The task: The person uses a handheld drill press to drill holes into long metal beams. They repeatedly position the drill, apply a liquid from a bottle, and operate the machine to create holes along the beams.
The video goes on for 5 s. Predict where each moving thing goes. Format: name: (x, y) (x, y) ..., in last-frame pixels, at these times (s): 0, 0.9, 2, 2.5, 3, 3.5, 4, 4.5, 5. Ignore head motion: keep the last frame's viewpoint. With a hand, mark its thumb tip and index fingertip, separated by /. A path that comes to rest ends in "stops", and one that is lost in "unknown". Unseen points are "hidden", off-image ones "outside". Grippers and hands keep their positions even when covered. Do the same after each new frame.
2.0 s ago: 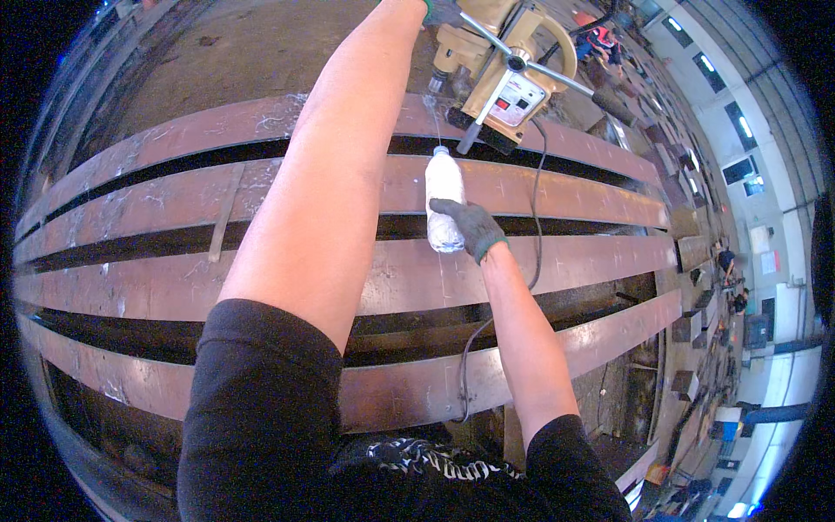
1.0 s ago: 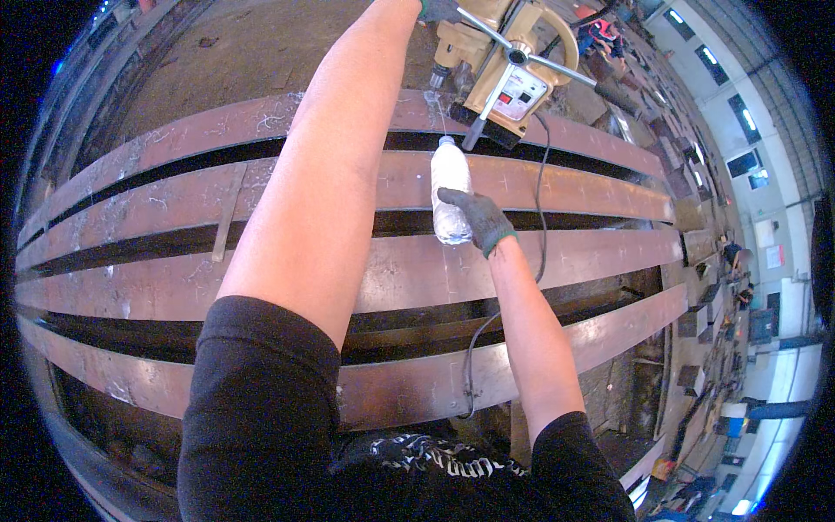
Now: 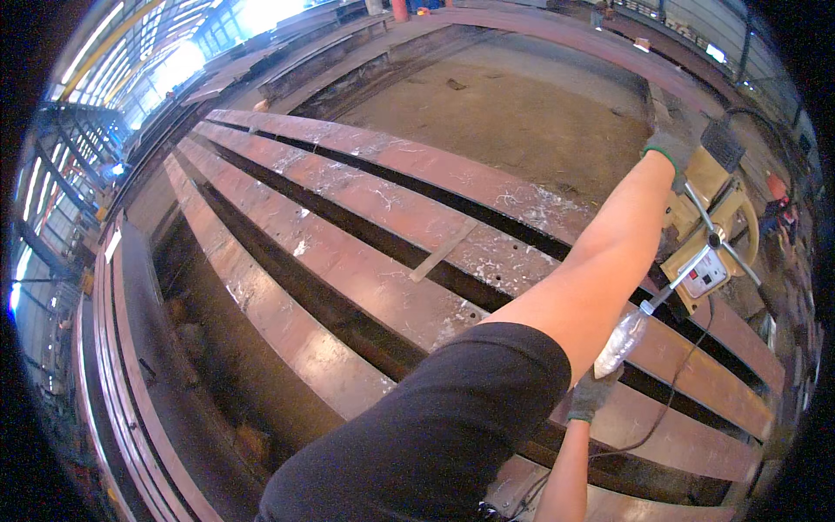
clear plastic bottle of white liquid: (621, 342) (609, 329) (617, 329) (617, 332) (616, 328) (617, 329) (606, 330) stops
tan magnetic drill press: (705, 238) (704, 237) (704, 235) (704, 239) (702, 232) (703, 233) (694, 219) (703, 221) (704, 226)
left hand: (680, 172)/(676, 149) (674, 181)/(672, 162) (670, 180)/(665, 162) (671, 180)/(666, 164) (666, 178)/(662, 165) (663, 176)/(660, 160) (657, 177)/(654, 163) (657, 173)/(653, 157) (657, 179)/(651, 164)
right hand: (588, 355)/(620, 352) (605, 329)/(598, 334) (613, 326)/(605, 329) (613, 326)/(605, 333) (613, 326)/(606, 332) (612, 326)/(604, 331) (586, 342)/(609, 340) stops

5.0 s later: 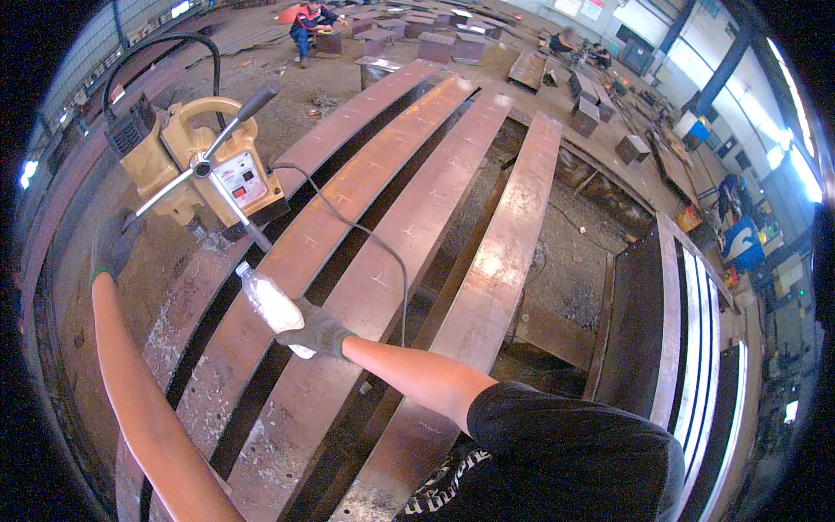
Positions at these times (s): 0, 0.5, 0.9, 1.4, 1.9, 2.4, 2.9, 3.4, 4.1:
clear plastic bottle of white liquid: (274, 307) (272, 306) (272, 306) (273, 305) (278, 307) (273, 304) (267, 304) (289, 289) (286, 295)
left hand: (139, 222)/(130, 221) (139, 223)/(130, 221) (139, 224)/(129, 220) (140, 224)/(131, 220) (139, 224)/(131, 223) (150, 219)/(138, 218) (147, 219)/(138, 219) (161, 213)/(150, 210) (160, 217)/(150, 216)
right hand: (280, 340)/(286, 307) (278, 340)/(285, 307) (280, 340)/(287, 308) (279, 340)/(287, 308) (274, 341)/(284, 310) (271, 320)/(282, 312) (264, 316)/(275, 312) (292, 307)/(292, 289) (281, 310)/(285, 298)

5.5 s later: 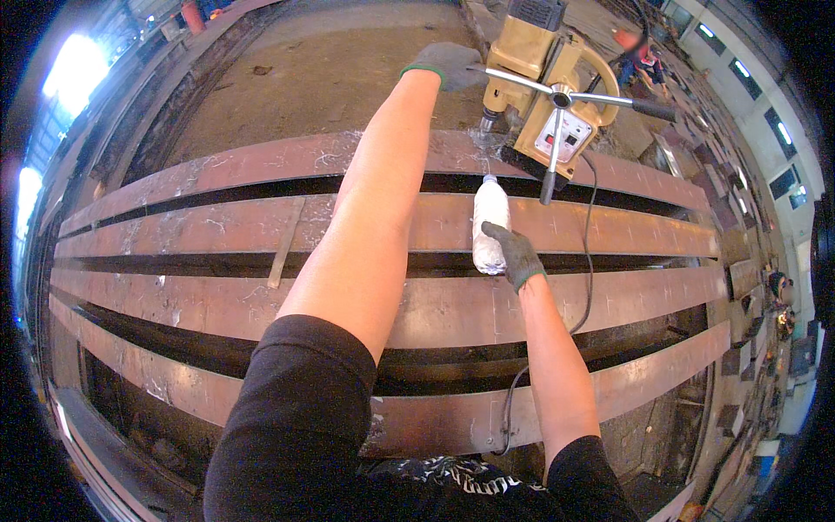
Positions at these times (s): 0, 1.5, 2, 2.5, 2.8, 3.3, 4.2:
clear plastic bottle of white liquid: (491, 224) (490, 241) (479, 230) (487, 227) (487, 225) (481, 238) (476, 249)
right hand: (487, 225)/(485, 229) (481, 252)/(481, 245) (478, 234)/(472, 234) (485, 222)/(478, 222) (487, 219)/(479, 219) (473, 251)/(473, 245) (469, 263)/(469, 253)

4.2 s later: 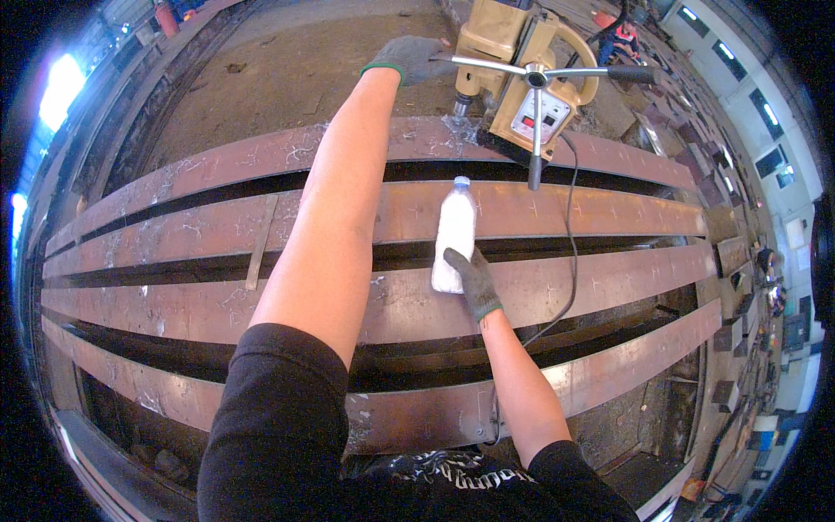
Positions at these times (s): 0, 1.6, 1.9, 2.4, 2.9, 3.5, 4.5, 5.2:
clear plastic bottle of white liquid: (454, 236) (463, 218) (467, 210) (449, 262) (460, 277) stops
tan magnetic drill press: (526, 76) (526, 80) (527, 77) (527, 77) (525, 75) (527, 77) (533, 87) (561, 96)
left hand: (456, 66)/(441, 54) (453, 72)/(437, 62) (453, 69)/(436, 61) (453, 70)/(435, 62) (450, 71)/(430, 63) (453, 75)/(434, 65) outside (656, 58)/(656, 53)
right hand: (447, 252)/(447, 241) (464, 214)/(455, 214) (460, 225)/(459, 216) (432, 296)/(447, 250) (576, 121)/(585, 87) (605, 68)/(620, 58) (573, 145)/(589, 158) (526, 129)/(538, 120)

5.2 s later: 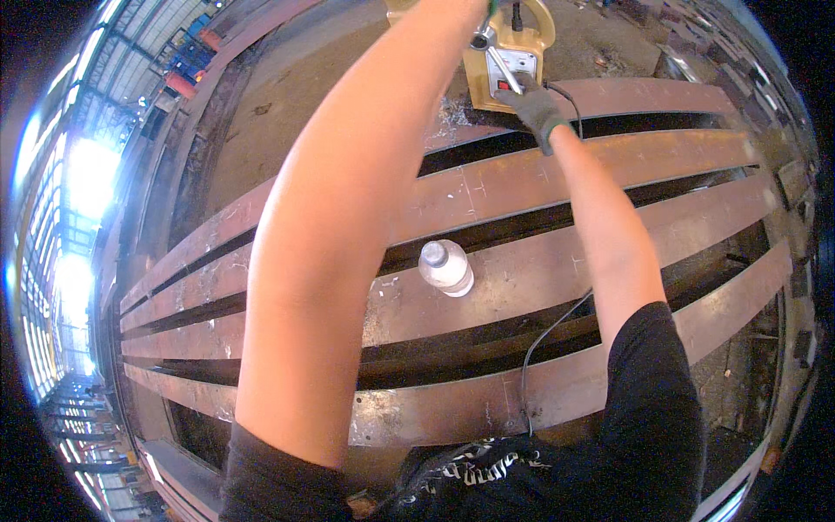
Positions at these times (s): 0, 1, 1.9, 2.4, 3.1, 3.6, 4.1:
tan magnetic drill press: (502, 50) (486, 30) (515, 91) (502, 88) (502, 85) (502, 85) (500, 75)
flat narrow metal strip: hidden (283, 272) (417, 113) (420, 147) (385, 118) (434, 152) (378, 192)
left hand: outside (297, 280)/(289, 278) (438, 130)/(433, 123) (413, 175)/(406, 172) (400, 132)/(391, 129) (425, 175)/(417, 177) (394, 221)/(383, 224)
right hand: (494, 97)/(512, 82) (524, 83)/(533, 77) (491, 98)/(505, 102) (480, 95)/(493, 100) (478, 95)/(492, 101) (478, 94)/(492, 100) (498, 94)/(512, 97)

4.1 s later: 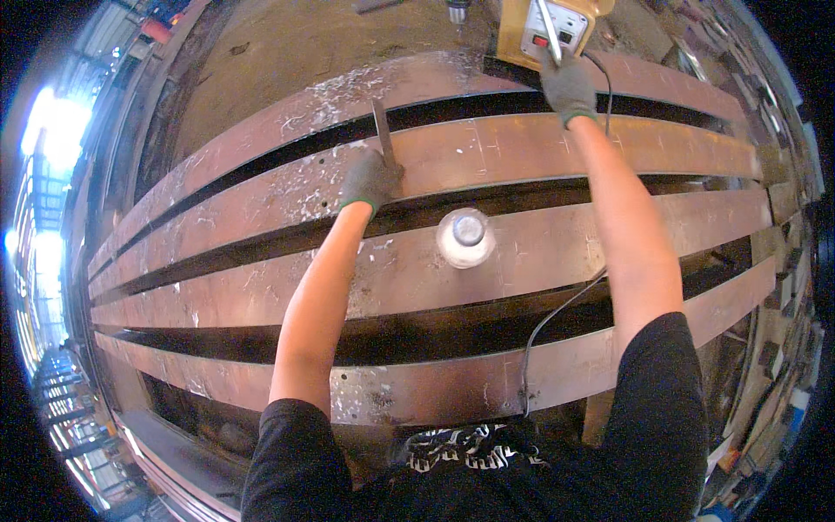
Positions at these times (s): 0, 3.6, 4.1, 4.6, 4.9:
tan magnetic drill press: (545, 29) (579, 120) (568, 90) (561, 72) (552, 48)
flat narrow metal strip: (382, 132) (443, 154) stops
left hand: (397, 167)/(383, 169) (594, 44)/outside unknown

